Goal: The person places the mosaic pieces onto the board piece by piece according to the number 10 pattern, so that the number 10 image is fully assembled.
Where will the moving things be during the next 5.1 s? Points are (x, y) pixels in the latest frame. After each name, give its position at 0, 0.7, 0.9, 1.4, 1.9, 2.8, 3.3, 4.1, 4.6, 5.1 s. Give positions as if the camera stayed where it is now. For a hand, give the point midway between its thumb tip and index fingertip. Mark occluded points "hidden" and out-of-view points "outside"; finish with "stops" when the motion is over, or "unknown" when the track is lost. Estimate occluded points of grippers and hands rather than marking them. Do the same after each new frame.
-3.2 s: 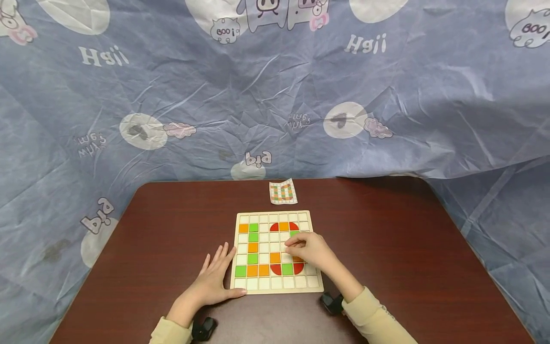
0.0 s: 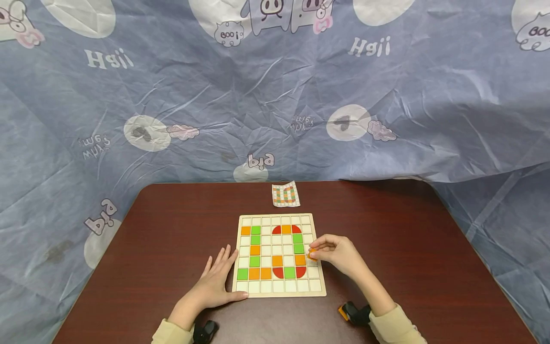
orange square mosaic tile: (313, 254) (282, 243) (279, 245) (277, 249) stops
orange square mosaic tile: (344, 312) (344, 312) (344, 312) (344, 312) (344, 312) (344, 312) (344, 312) (346, 306) (342, 296) (314, 268)
right hand: (316, 252) (285, 242) (282, 244) (280, 247) (282, 249) (330, 267) (346, 300) (347, 310) (341, 301) (317, 269)

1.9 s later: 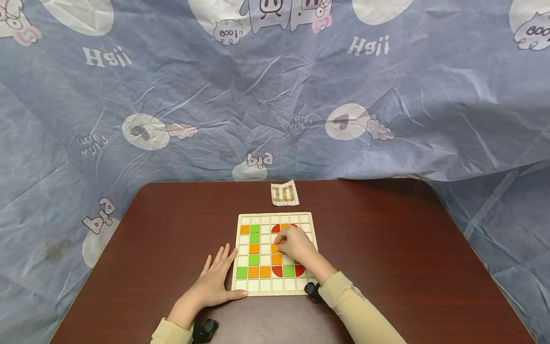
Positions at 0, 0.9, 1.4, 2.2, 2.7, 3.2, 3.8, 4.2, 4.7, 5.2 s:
orange square mosaic tile: (345, 309) (345, 309) (345, 309) (345, 304) (341, 294) (313, 267) (287, 233) (277, 232) (276, 237) (276, 238)
right hand: (282, 247) (329, 265) (345, 298) (346, 308) (340, 299) (316, 268) (291, 235) (282, 232) (281, 235) (284, 239)

